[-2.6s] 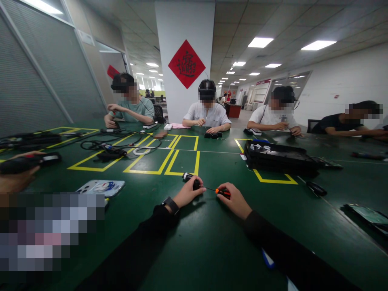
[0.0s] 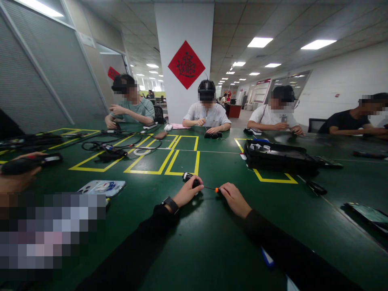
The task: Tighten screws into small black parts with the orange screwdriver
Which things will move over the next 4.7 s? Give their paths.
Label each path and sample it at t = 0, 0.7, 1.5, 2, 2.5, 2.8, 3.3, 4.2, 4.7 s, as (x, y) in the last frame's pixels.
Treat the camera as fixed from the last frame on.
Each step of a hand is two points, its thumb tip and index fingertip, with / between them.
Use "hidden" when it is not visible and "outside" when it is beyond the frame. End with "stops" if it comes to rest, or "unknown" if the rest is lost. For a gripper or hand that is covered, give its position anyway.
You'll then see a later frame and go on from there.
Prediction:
right hand: (222, 189)/(219, 192) (222, 191)/(219, 193) (222, 191)/(218, 192) (222, 190)/(218, 191) (220, 193)/(218, 190) (221, 193)/(219, 191) (221, 193)/(219, 191) (114, 221)/(101, 201) (105, 220)/(94, 197)

